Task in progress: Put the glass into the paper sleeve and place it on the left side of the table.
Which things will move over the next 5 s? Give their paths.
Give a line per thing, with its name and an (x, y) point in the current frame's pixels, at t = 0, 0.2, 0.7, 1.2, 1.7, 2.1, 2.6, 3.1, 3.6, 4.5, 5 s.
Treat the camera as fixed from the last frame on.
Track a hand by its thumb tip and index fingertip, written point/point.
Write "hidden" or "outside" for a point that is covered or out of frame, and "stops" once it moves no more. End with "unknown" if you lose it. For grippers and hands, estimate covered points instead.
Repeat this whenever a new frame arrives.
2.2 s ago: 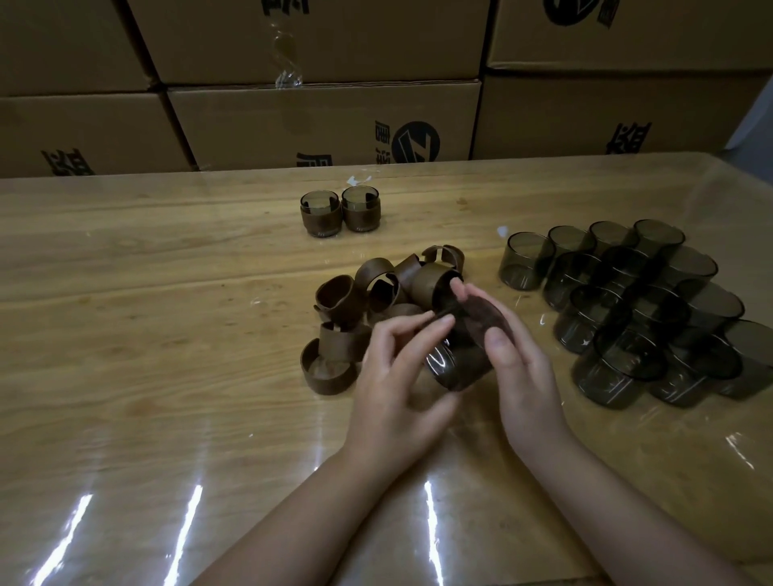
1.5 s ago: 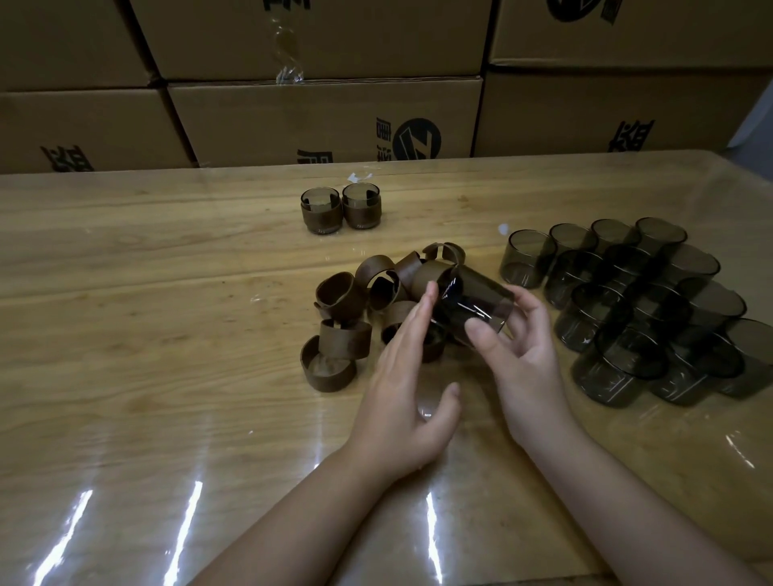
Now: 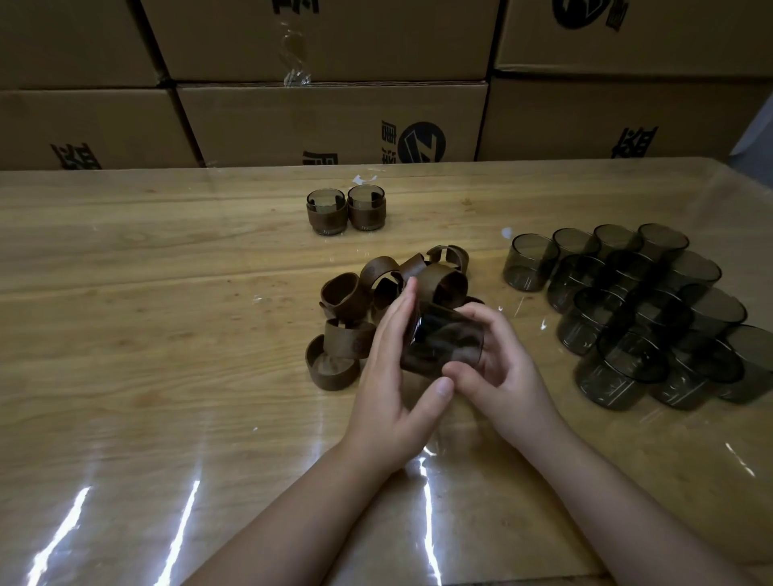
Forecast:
smoky glass cup: (443, 340) (443, 339) (445, 356) (435, 359) (451, 374) (446, 365) (450, 373) (422, 374) (428, 347) (426, 340) (438, 331)
brown paper sleeve: (442, 286) (442, 286) (442, 286) (442, 286) (442, 286) (442, 286) (442, 286) (442, 286) (442, 286) (442, 286) (484, 271)
left hand: (451, 358)/(410, 290) (452, 357)/(414, 292) (458, 361)/(433, 296) (427, 336)/(443, 315) (420, 329)/(461, 336) (441, 348)/(443, 325) (469, 365)/(446, 320) (426, 345)/(437, 328) (433, 338)/(412, 294) (450, 358)/(414, 308) (457, 359)/(417, 291)
right hand: (442, 367)/(452, 310) (440, 369)/(455, 314) (459, 345)/(442, 320) (429, 365)/(438, 304) (425, 370)/(415, 333) (454, 353)/(434, 315) (473, 336)/(424, 324) (447, 346)/(417, 347) (452, 349)/(440, 303) (447, 332)/(422, 320) (504, 315)/(474, 294)

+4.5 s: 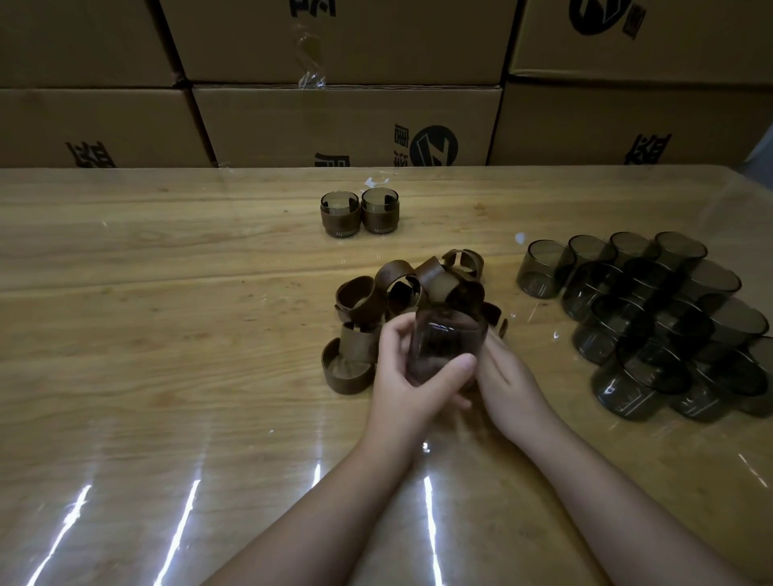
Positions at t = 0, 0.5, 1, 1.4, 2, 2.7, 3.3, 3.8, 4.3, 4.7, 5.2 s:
smoky glass cup: (446, 346) (457, 337) (442, 336) (446, 333) (465, 351) (462, 356) (464, 353) (465, 352) (464, 356) (448, 342) (445, 340)
brown paper sleeve: (457, 291) (508, 278) (495, 313) (466, 325) (490, 352) (484, 361) (478, 356) (477, 355) (472, 359) (449, 348) (447, 345)
left hand: (471, 364)/(433, 313) (476, 365)/(436, 296) (472, 353)/(426, 295) (464, 345)/(420, 295) (498, 383)/(454, 309) (491, 376)/(460, 318) (487, 368)/(449, 315) (490, 366)/(456, 314) (494, 368)/(464, 315) (424, 312)/(459, 315) (418, 307)/(458, 309)
right hand: (464, 338)/(440, 325) (525, 322)/(494, 300) (504, 352)/(498, 344) (476, 369)/(462, 360) (537, 324)/(481, 286) (530, 323)/(478, 305) (518, 315)/(468, 313) (515, 318)/(467, 322) (505, 319)/(463, 318) (482, 338)/(462, 308) (476, 338)/(453, 303)

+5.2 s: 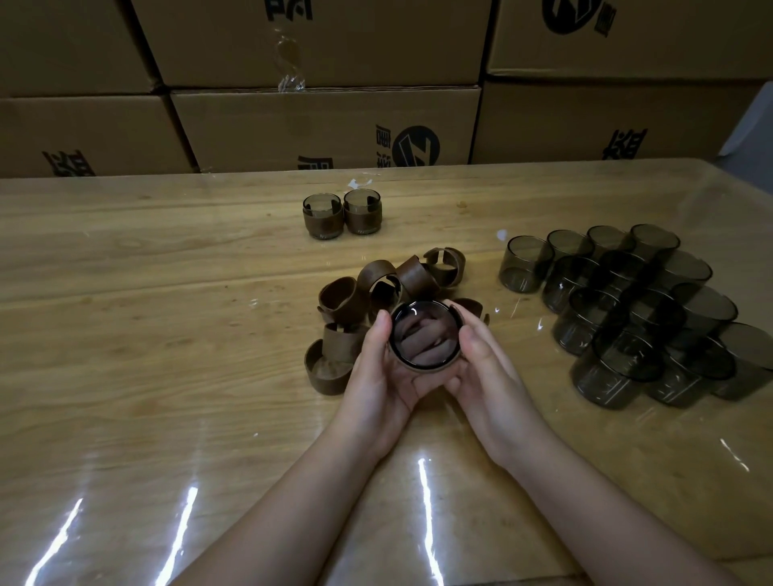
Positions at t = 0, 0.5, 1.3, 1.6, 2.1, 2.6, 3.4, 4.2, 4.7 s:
smoky glass cup: (425, 337) (429, 335) (434, 335) (431, 367) (448, 325) (446, 332) (451, 335) (460, 327) (450, 333)
brown paper sleeve: (425, 342) (429, 339) (434, 338) (438, 366) (448, 328) (446, 335) (451, 336) (460, 327) (450, 333)
left hand: (396, 305)/(438, 307) (397, 312)/(438, 310) (395, 306)/(424, 301) (445, 358)/(433, 315) (429, 337)/(417, 297) (432, 340)/(422, 296) (436, 343)/(429, 302) (467, 365)/(428, 299) (459, 359)/(422, 293)
right hand: (454, 334)/(433, 300) (458, 330)/(436, 300) (465, 331)/(438, 297) (451, 356)/(437, 304) (474, 315)/(454, 291) (462, 327)/(444, 294) (467, 328)/(452, 297) (490, 313)/(442, 306) (469, 323)/(437, 305)

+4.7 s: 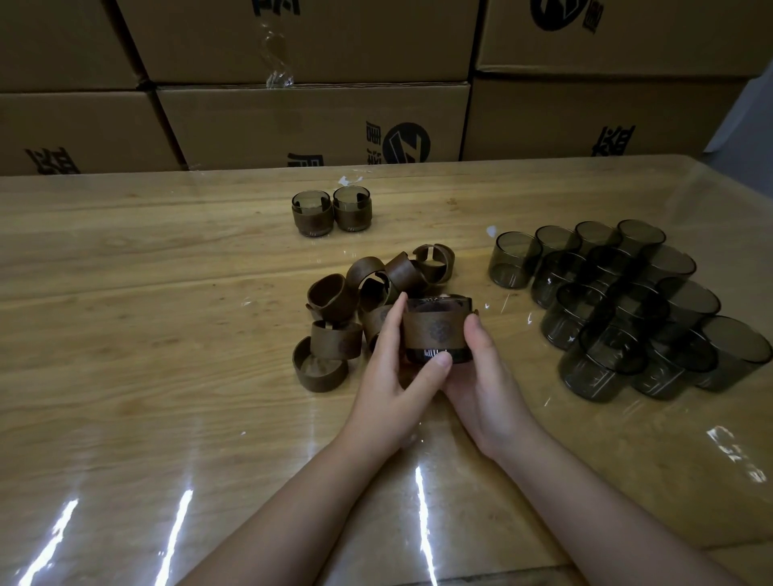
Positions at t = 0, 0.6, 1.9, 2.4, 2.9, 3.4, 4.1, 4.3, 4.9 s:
smoky glass cup: (437, 329) (429, 330) (426, 327) (428, 310) (411, 311) (422, 322) (413, 313) (410, 313) (397, 185)
brown paper sleeve: (437, 329) (429, 330) (426, 330) (432, 320) (411, 323) (422, 326) (413, 314) (410, 314) (395, 190)
left hand: (446, 354)/(409, 289) (435, 342)/(406, 290) (426, 343)/(390, 282) (429, 344)/(383, 282) (429, 346)/(377, 283) (430, 345)/(388, 280) (409, 332)/(389, 302) (417, 338)/(386, 295) (398, 321)/(414, 345)
right hand: (456, 318)/(425, 301) (443, 321)/(427, 291) (429, 341)/(420, 305) (441, 332)/(438, 281) (435, 342)/(439, 293) (453, 323)/(451, 286) (447, 309)/(438, 295) (447, 306)/(437, 301) (410, 185)/(408, 180)

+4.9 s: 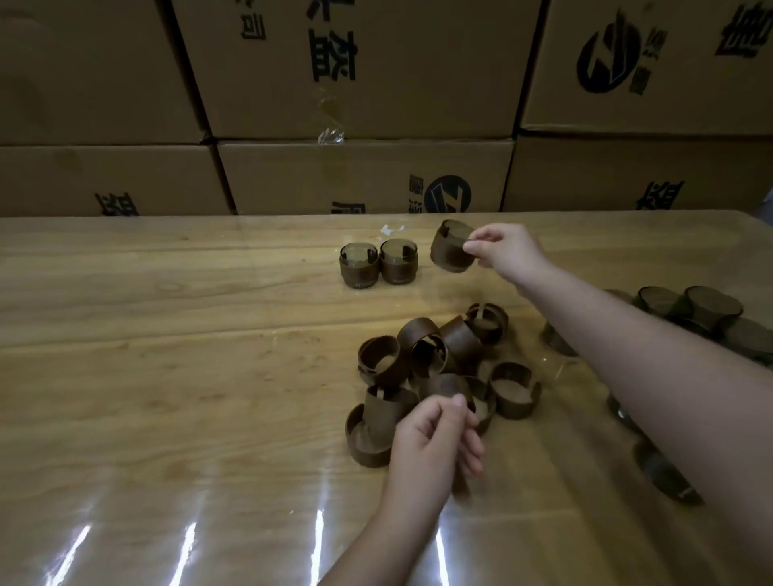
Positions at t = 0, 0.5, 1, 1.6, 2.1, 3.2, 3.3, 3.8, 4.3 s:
smoky glass cup: (454, 245) (437, 258) stops
brown paper sleeve: (453, 250) (437, 265) stops
smoky glass cup: (563, 332) (563, 332) (563, 332) (563, 332) (573, 323) (457, 375) (462, 380) (472, 382) (455, 376)
left hand: (461, 395)/(479, 425) (487, 412)/(492, 451) (487, 411)/(487, 452) (481, 409)/(488, 443) (482, 409)/(489, 445) (427, 377)/(483, 380) (429, 382)/(487, 386) (478, 405)/(462, 376) (474, 408)/(423, 360)
right hand: (464, 243)/(461, 237) (446, 256)/(445, 252) (461, 253)/(460, 227) (555, 306)/(550, 304) (546, 334)/(553, 337) (502, 435)/(515, 380) (502, 427)/(519, 359) (498, 423)/(511, 351) (491, 430)/(504, 361)

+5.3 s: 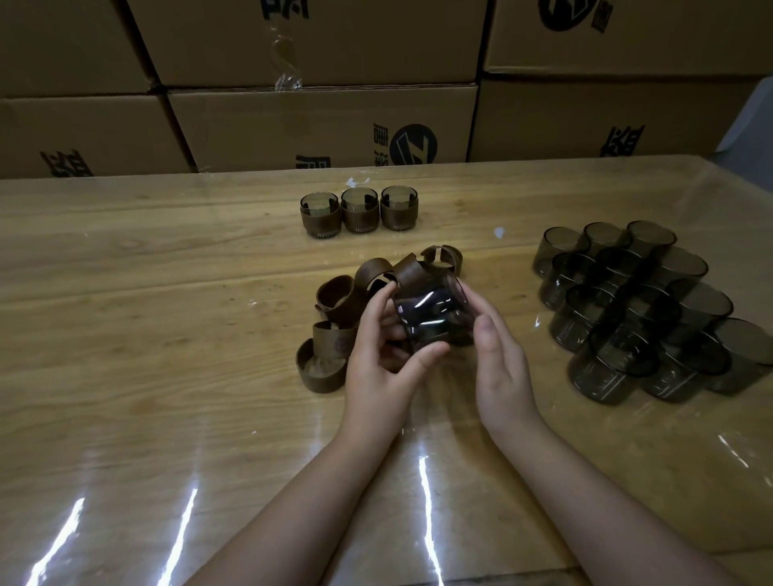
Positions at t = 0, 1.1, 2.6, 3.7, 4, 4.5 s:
smoky glass cup: (432, 312) (438, 317) (418, 313) (464, 292) (444, 311) (425, 348)
left hand: (443, 344)/(396, 281) (454, 351)/(406, 282) (423, 336)/(387, 278) (453, 360)/(415, 289) (444, 353)/(406, 288) (434, 343)/(418, 301)
right hand: (476, 314)/(453, 281) (464, 319)/(453, 275) (424, 343)/(445, 283) (472, 310)/(496, 274) (456, 326)/(471, 286) (444, 342)/(423, 314)

